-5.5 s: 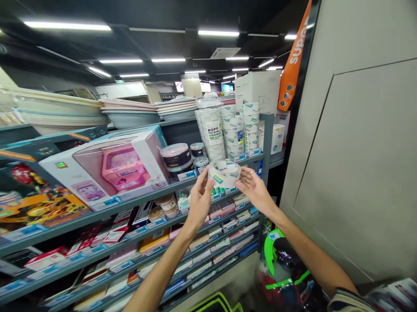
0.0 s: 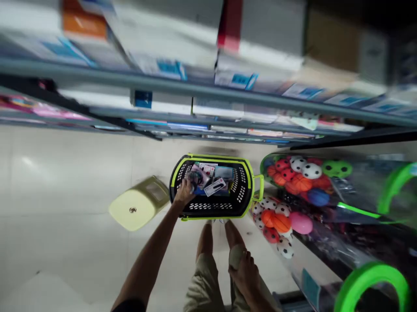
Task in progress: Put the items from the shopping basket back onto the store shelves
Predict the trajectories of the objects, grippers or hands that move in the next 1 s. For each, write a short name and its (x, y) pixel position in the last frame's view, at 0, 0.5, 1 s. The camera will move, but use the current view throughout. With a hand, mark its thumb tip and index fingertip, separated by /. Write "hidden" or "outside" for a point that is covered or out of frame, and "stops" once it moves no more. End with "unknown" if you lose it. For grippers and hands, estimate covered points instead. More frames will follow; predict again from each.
round clear tub with dark label: (194, 179) (196, 231) hidden

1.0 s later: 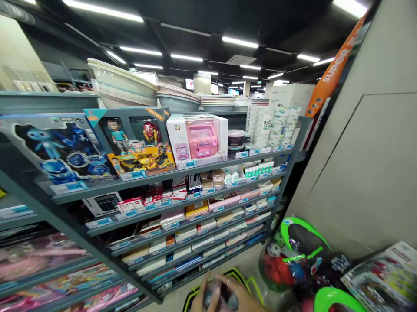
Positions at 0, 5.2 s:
round clear tub with dark label: (218, 296) (244, 232)
right hand: outside/(216, 275) (250, 233)/(247, 216)

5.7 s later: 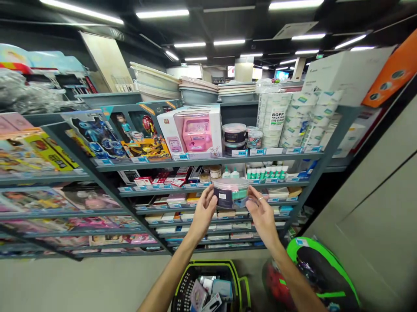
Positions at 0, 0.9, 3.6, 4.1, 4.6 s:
round clear tub with dark label: (231, 193) (247, 136) hidden (236, 126) (236, 126)
pink cartoon notebook: (198, 296) (198, 296) hidden outside outside
left hand: (216, 197)/(215, 186) (240, 137)/(232, 125) unknown
right hand: (248, 202)/(249, 187) (258, 134)/(258, 118) outside (210, 293)/(204, 300) outside

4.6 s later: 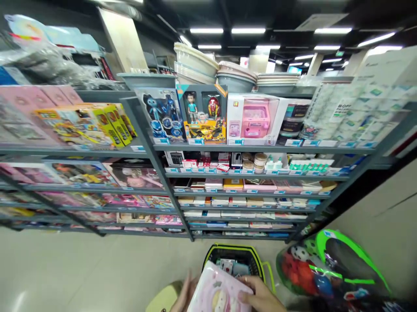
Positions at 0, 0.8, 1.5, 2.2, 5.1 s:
pink cartoon notebook: (220, 295) (253, 252) (213, 229) (213, 188) hidden
right hand: (244, 292)/(236, 278) (269, 276)/(266, 262) (222, 250)/(229, 226) (217, 194)/(223, 185) (239, 277)/(240, 268)

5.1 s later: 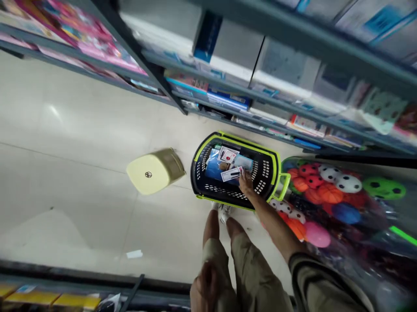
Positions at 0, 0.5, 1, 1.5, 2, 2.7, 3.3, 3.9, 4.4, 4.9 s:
white stapler box: (232, 174) (234, 191) hidden hidden hidden hidden hidden hidden hidden hidden
left hand: (216, 271)/(215, 267) (208, 269)/(210, 264) unknown
right hand: (238, 182)/(240, 172) (245, 212)/(246, 190) unknown

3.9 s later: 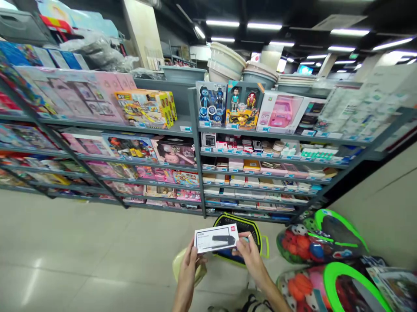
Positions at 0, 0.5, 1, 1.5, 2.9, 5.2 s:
white stapler box: (216, 238) (246, 229) (266, 190) (259, 173) (252, 148) hidden
left hand: (196, 246)/(196, 236) (224, 227)/(226, 218) (263, 185)/(256, 179) (270, 162)/(264, 162) (258, 142)/(257, 140) unknown
right hand: (238, 240)/(238, 238) (271, 247)/(273, 236) (281, 200)/(286, 194) (286, 167)/(281, 166) (261, 142)/(262, 139) (260, 235)/(259, 236)

